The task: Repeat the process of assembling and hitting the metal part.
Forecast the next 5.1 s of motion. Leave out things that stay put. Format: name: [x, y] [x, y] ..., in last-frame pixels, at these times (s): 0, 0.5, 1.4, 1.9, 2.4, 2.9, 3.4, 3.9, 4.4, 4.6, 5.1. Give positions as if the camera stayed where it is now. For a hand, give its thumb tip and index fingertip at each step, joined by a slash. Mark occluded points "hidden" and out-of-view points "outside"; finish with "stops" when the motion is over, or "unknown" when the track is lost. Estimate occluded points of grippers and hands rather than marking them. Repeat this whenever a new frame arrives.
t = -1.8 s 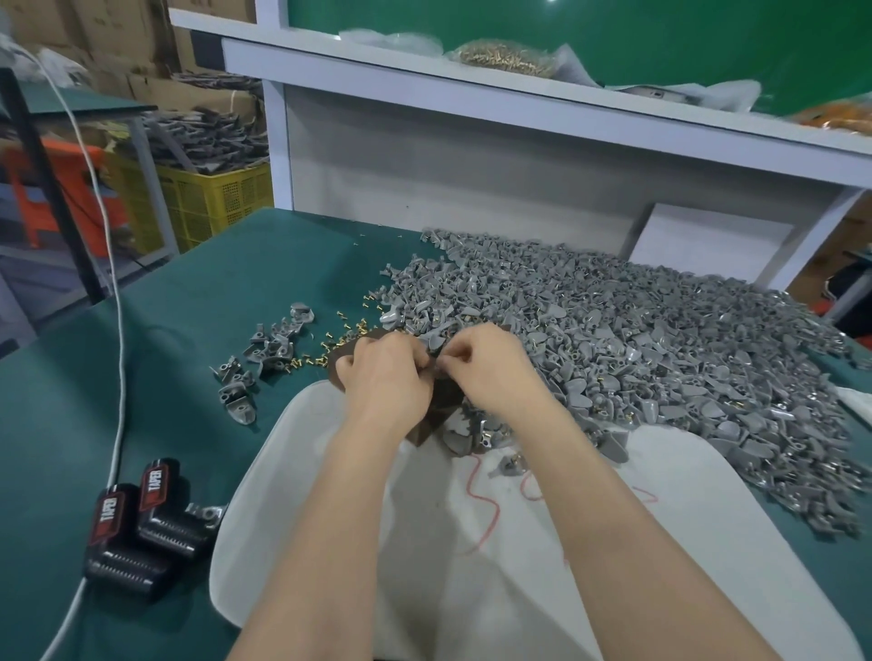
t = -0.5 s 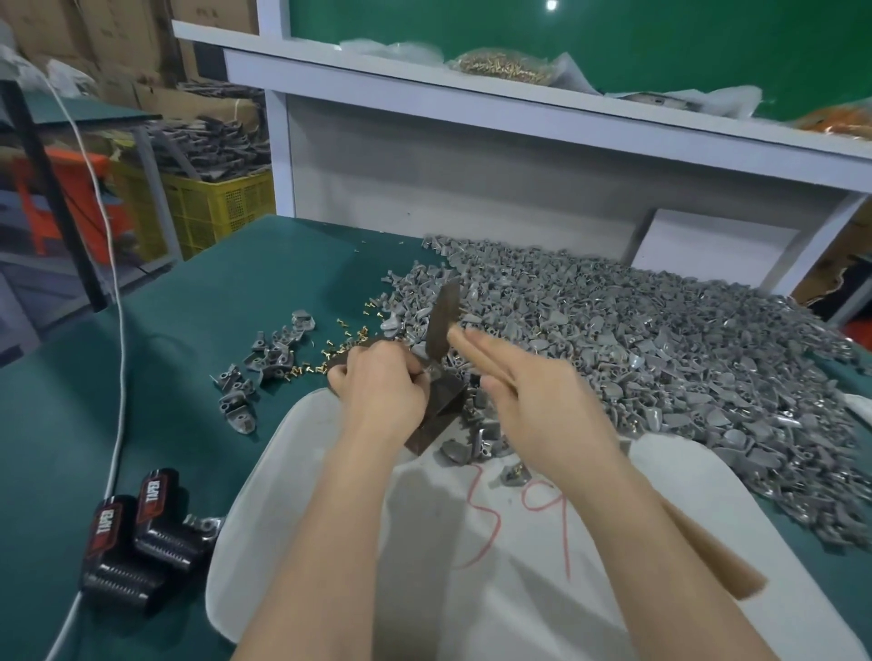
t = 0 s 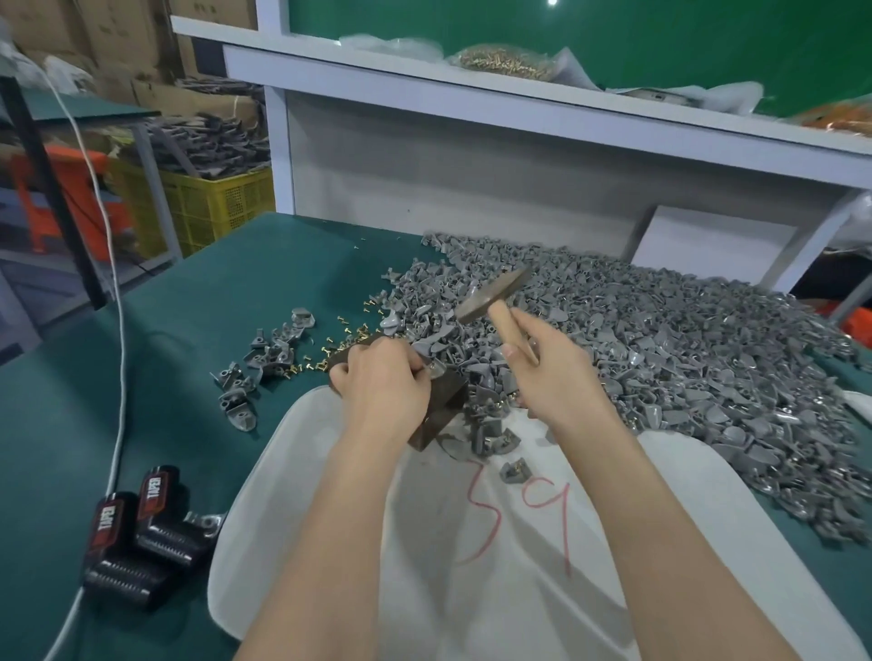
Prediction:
hammer with wooden handle: [512, 335] [521, 367] [537, 428] stops
small grey metal bracket: [435, 369] [438, 336] hidden hidden hidden hidden hidden hidden hidden hidden hidden
small grey metal bracket: hidden hidden hidden hidden [360, 292] [280, 289] [275, 292] [416, 315] [439, 339] [448, 352] [431, 360]
left hand: [410, 361]/[418, 374] [419, 325]/[426, 312] [257, 328]/[238, 308] [236, 335]/[217, 310] [360, 293]/[358, 282] [278, 300]/[275, 283] [278, 285]/[265, 293] [414, 308]/[412, 307] [435, 335]/[447, 328] [428, 350]/[444, 341] [422, 360]/[427, 363]
right hand: [506, 342]/[507, 301] [446, 323]/[439, 313] [313, 337]/[320, 343] [296, 356]/[293, 358] [366, 304]/[357, 288] [287, 345]/[286, 354] [301, 322]/[302, 329] [476, 345]/[466, 337] [468, 348]/[466, 346] [459, 351]/[458, 348] [441, 359]/[436, 358]

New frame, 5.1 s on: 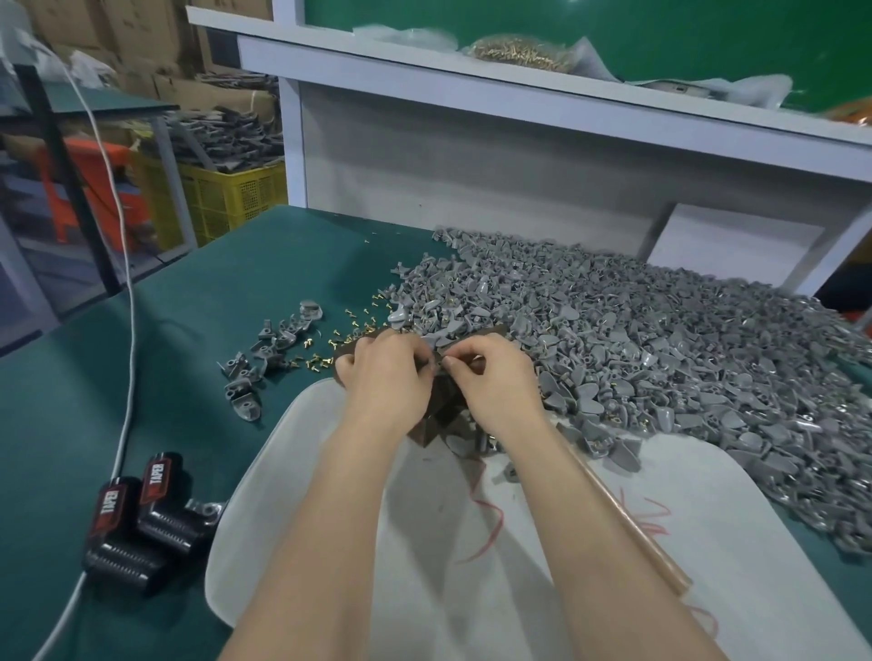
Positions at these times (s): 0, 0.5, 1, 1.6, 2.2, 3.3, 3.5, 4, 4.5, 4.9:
hammer with wooden handle: [552, 432] [552, 432] [552, 432] [552, 432] [552, 432] [552, 432] [552, 432] [552, 432] [535, 413] [522, 399]
left hand: [429, 355]/[434, 359] [421, 352]/[431, 362] [419, 352]/[427, 361] [422, 351]/[430, 361] [422, 350]/[428, 359] [423, 352]/[428, 362] [422, 351]/[426, 363] [420, 349]/[424, 359] [408, 362]/[427, 361] [421, 350]/[429, 358]

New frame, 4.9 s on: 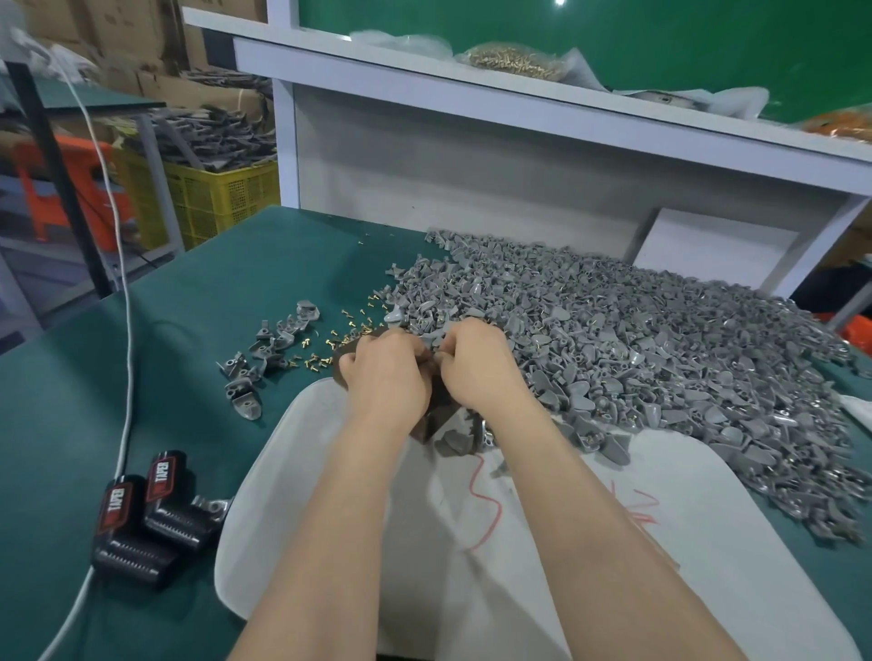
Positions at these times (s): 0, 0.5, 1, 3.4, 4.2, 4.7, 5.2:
hammer with wooden handle: [516, 394] [505, 381] [499, 333] [506, 385] stops
small grey metal bracket: hidden hidden hidden [339, 285] [308, 254] [268, 261] [431, 310]
left hand: [419, 349]/[426, 357] [420, 354]/[425, 361] [415, 354]/[424, 365] [310, 277]/[289, 249] [301, 261]/[302, 265] [262, 272]/[265, 275] [418, 301]/[417, 306]
right hand: [442, 351]/[446, 355] [497, 385]/[506, 389] [495, 345]/[479, 286] [344, 279]/[341, 281] [338, 327]/[331, 332] [300, 348]/[298, 347] [444, 317]/[435, 311]

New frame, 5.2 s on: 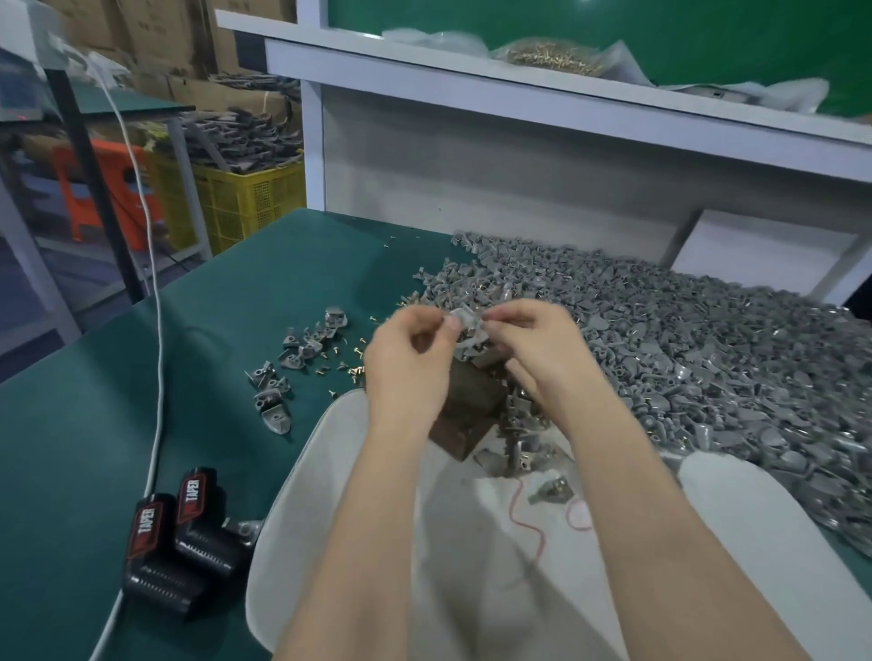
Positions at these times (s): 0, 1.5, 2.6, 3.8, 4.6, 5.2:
hammer with wooden handle: [526, 382] hidden [554, 365] [495, 346] [546, 347] [547, 382]
small grey metal bracket: [467, 322] [471, 368] [477, 381] [470, 374] [472, 376] hidden
left hand: [455, 313]/[454, 318] [446, 375]/[459, 379] [460, 369]/[464, 377] [462, 367]/[457, 380] [454, 367]/[457, 376] [296, 323]/[301, 328]
right hand: [480, 328]/[470, 322] [496, 372]/[479, 357] [549, 379]/[533, 340] [477, 364]/[472, 338] [536, 354]/[533, 298] [530, 358]/[545, 357]

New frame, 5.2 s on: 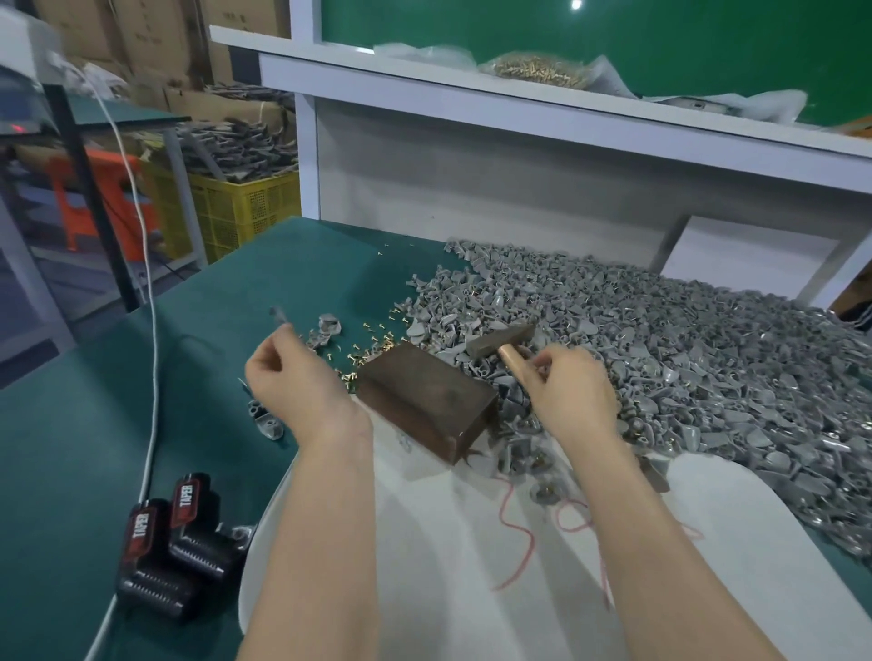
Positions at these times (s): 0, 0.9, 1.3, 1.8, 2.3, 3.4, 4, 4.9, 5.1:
hammer with wooden handle: [535, 386] [568, 435] stops
small grey metal bracket: [281, 318] [256, 306] [259, 304] [458, 320] [474, 342] [461, 381] stops
left hand: [289, 329]/[294, 335] [268, 319]/[270, 322] [270, 319]/[272, 321] [435, 321]/[435, 317] [459, 341]/[457, 343] [443, 371]/[452, 378] [444, 371]/[455, 378] [441, 371]/[447, 377] [439, 371]/[445, 378]
right hand: [520, 362]/[535, 362] [340, 353]/[337, 362] [347, 344]/[346, 338] [465, 313]/[457, 303] [489, 348]/[472, 343] [466, 376]/[466, 377] stops

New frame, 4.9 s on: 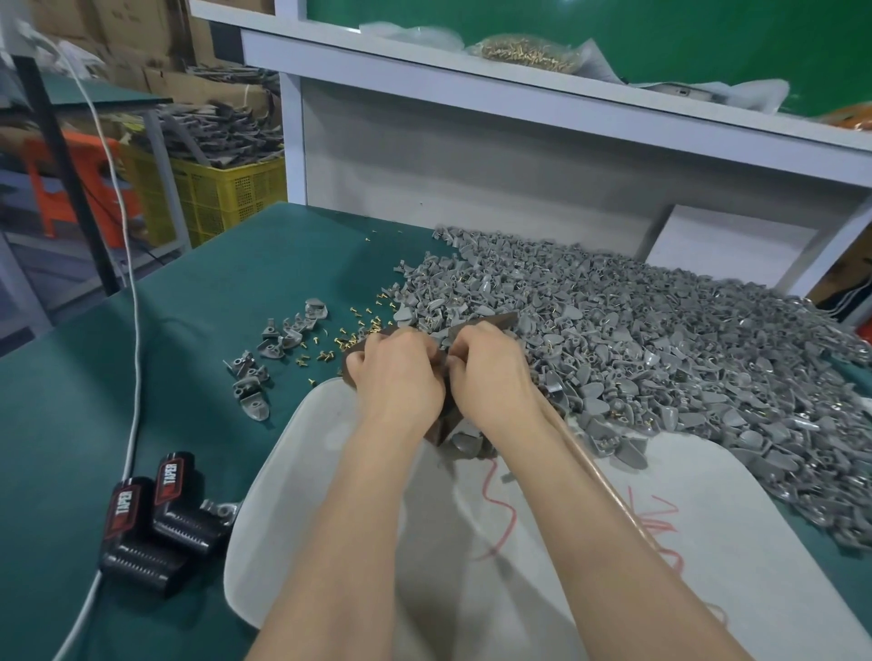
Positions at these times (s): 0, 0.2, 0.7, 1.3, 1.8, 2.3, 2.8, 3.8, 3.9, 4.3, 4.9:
hammer with wooden handle: [544, 406] [544, 406] [544, 406] [544, 406] [527, 381] [544, 344] [573, 310] [538, 350] [537, 363] [527, 369] [512, 379]
small grey metal bracket: [446, 358] [445, 359] [446, 360] [445, 358] [452, 366] [448, 364] [450, 363] [450, 363] [450, 362] [454, 327] hidden
left hand: [427, 353]/[433, 359] [425, 353]/[431, 360] [430, 353]/[432, 363] [430, 353]/[434, 363] [429, 356]/[440, 365] [426, 354]/[434, 362] [425, 356]/[433, 368] [429, 352]/[434, 364] [430, 349]/[436, 358] [454, 329]/[460, 325] [264, 337]/[246, 320]
right hand: [455, 352]/[452, 355] [454, 355]/[452, 358] [455, 357]/[454, 361] [457, 351]/[453, 354] [488, 333]/[494, 330] [532, 362]/[538, 325] [560, 356]/[556, 284] [537, 369]/[531, 321] [535, 369]/[527, 343] [457, 324]/[449, 317] [336, 313]/[292, 293]

